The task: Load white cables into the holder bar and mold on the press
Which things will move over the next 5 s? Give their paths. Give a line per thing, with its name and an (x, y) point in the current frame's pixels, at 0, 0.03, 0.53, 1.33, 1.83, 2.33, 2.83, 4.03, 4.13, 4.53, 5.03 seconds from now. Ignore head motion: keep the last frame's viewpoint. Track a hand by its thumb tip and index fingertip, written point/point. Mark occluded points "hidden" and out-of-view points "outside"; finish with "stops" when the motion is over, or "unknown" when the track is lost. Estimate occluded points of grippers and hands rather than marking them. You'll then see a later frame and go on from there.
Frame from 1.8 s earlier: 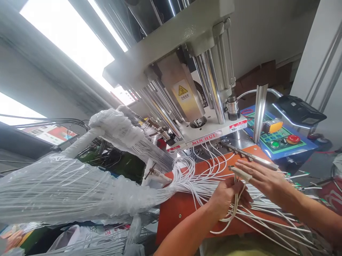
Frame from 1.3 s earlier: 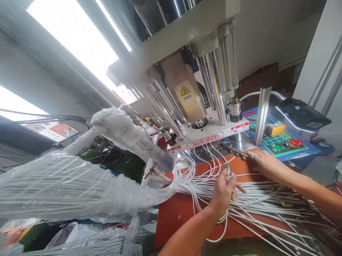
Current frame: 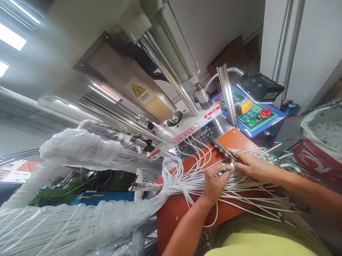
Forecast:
small bunch of white cables: (218, 182) (218, 182) (218, 183) (216, 179) (211, 178) (213, 178) (217, 184) (214, 183) (214, 183) (216, 182) (218, 185)
left hand: (232, 170)/(234, 168) (232, 170)/(234, 168) (230, 170)/(234, 167) (218, 158)/(224, 155) (209, 156)/(214, 153) (215, 157)/(214, 157) (223, 164)/(228, 164) (213, 153)/(213, 148) (213, 153)/(215, 148) (216, 153)/(218, 153) (218, 156)/(219, 152)

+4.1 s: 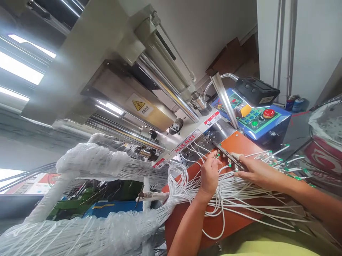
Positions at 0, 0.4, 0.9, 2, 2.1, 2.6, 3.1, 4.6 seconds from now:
small bunch of white cables: (219, 191) (222, 189) (224, 192) (223, 194) (223, 195) (223, 195) (222, 197) (217, 188)
left hand: (216, 159)/(218, 154) (220, 159)/(221, 158) (222, 162)/(222, 157) (224, 161)/(228, 161) (224, 161)/(228, 161) (222, 160)/(224, 160) (222, 160)/(222, 157) (217, 157)/(220, 157)

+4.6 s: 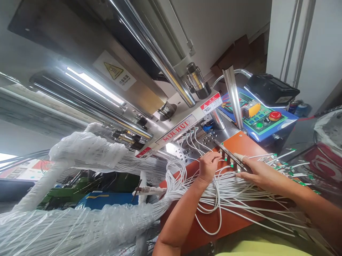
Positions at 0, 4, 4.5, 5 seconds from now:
metal holder bar: (234, 158) (227, 178) stops
small bunch of white cables: (217, 188) (207, 192) stops
small bunch of white cables: (197, 145) (165, 166) (166, 176) (170, 177)
left hand: (219, 157)/(223, 157) (154, 163)/(158, 163) (151, 170)/(155, 170) (207, 160)/(210, 157)

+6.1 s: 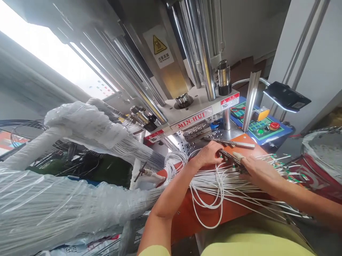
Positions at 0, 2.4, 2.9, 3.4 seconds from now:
small bunch of white cables: (218, 178) (203, 148) (206, 152) (207, 152)
left hand: (222, 160)/(225, 153) (185, 145)/(190, 136) (201, 134)/(202, 130) (199, 136)/(202, 130)
right hand: (240, 172)/(234, 157) (200, 128)/(195, 126) (211, 129)/(205, 128) (214, 129)/(205, 128)

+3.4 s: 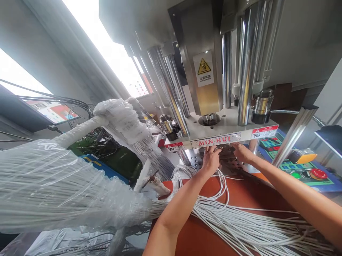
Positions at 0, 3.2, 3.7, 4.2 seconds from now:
left hand: (218, 156)/(222, 151) outside outside outside/(242, 229)

